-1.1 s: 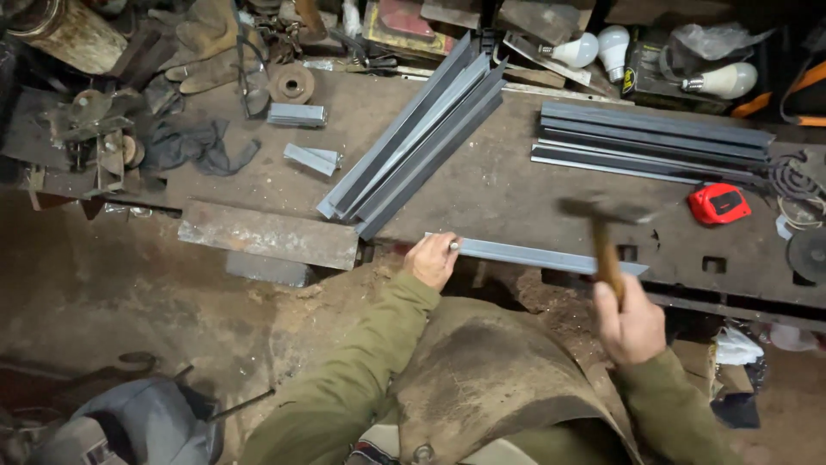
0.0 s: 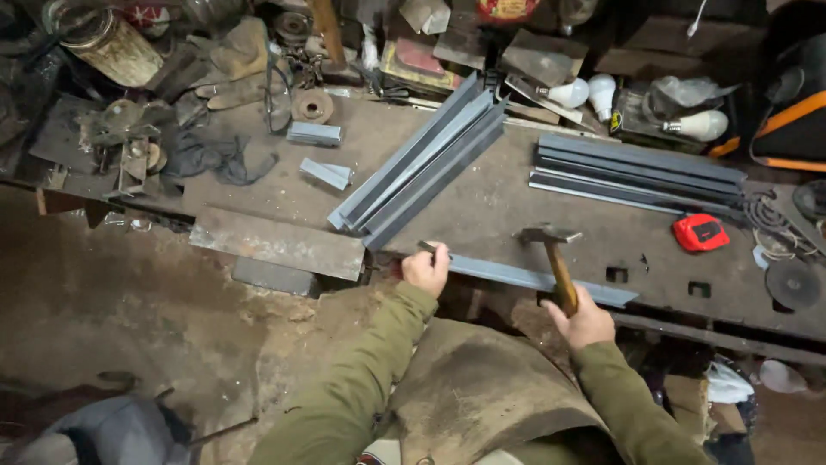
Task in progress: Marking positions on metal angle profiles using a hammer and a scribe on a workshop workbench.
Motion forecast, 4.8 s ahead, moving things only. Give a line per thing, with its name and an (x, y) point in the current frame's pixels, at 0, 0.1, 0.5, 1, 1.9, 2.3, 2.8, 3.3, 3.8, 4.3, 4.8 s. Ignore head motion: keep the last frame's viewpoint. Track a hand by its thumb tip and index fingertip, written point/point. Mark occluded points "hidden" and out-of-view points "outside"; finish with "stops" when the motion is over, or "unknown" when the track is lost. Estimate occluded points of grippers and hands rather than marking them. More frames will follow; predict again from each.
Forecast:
wooden-handled hammer: (559, 267) (568, 268) (566, 268) (642, 309) (665, 363) (651, 310) (634, 271) (630, 280) (661, 360) (638, 355) (633, 350)
dark metal scribe punch: (431, 249) (416, 249) (492, 272) (443, 205) (512, 200) (486, 258) (483, 258) (525, 262) stops
long grey metal angle profile: (529, 279) (529, 279) (540, 281) (454, 177) (447, 169) stops
long grey metal angle profile: (632, 198) (632, 198) (632, 198) (632, 198) (560, 208) (524, 274) (531, 270) (516, 269) stops
left hand: (447, 250)/(443, 253) (432, 246)/(435, 249) (497, 289)/(501, 270) (446, 205)/(445, 197) (530, 219)/(514, 199) (503, 279)/(494, 253) (504, 249)/(508, 246) (539, 265)/(539, 264) stops
right hand: (542, 308)/(564, 286) (547, 300)/(569, 285) (554, 298)/(573, 285) (615, 338)/(636, 331) (637, 386)/(657, 379) (610, 343)/(632, 337) (593, 298)/(617, 300) (589, 300)/(612, 298) (624, 374)/(638, 372) (610, 376)/(626, 373) (608, 372)/(622, 367)

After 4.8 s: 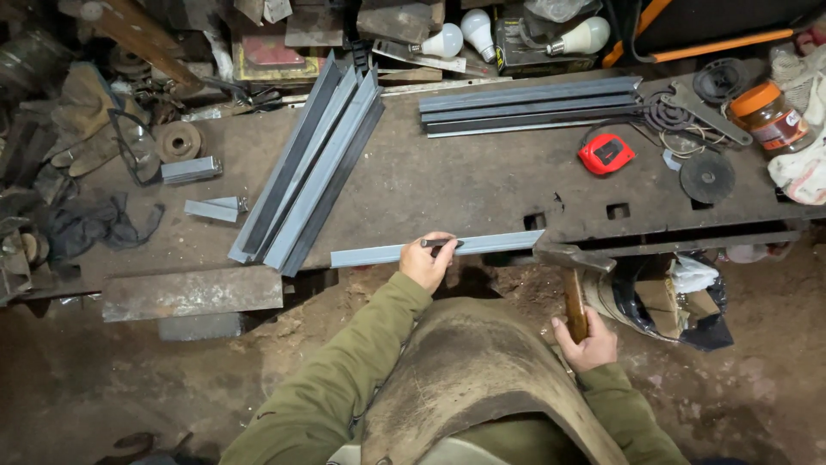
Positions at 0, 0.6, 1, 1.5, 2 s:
wooden-handled hammer: (574, 291) (564, 277) (514, 274) (543, 251) (574, 274)
dark metal scribe punch: (440, 243) (453, 243) (463, 244) (440, 264) (413, 287)
long grey metal angle profile: (438, 249) (438, 249) (438, 249) (443, 259) (382, 292)
left hand: (453, 242)/(454, 240) (465, 243)/(458, 237) (468, 252)/(464, 237) (471, 266)/(465, 264) (428, 271)/(436, 268)
right hand: (555, 321)/(569, 310) (565, 322)/(571, 300) (537, 319)/(540, 284) (541, 296)/(552, 274) (564, 308)/(577, 287)

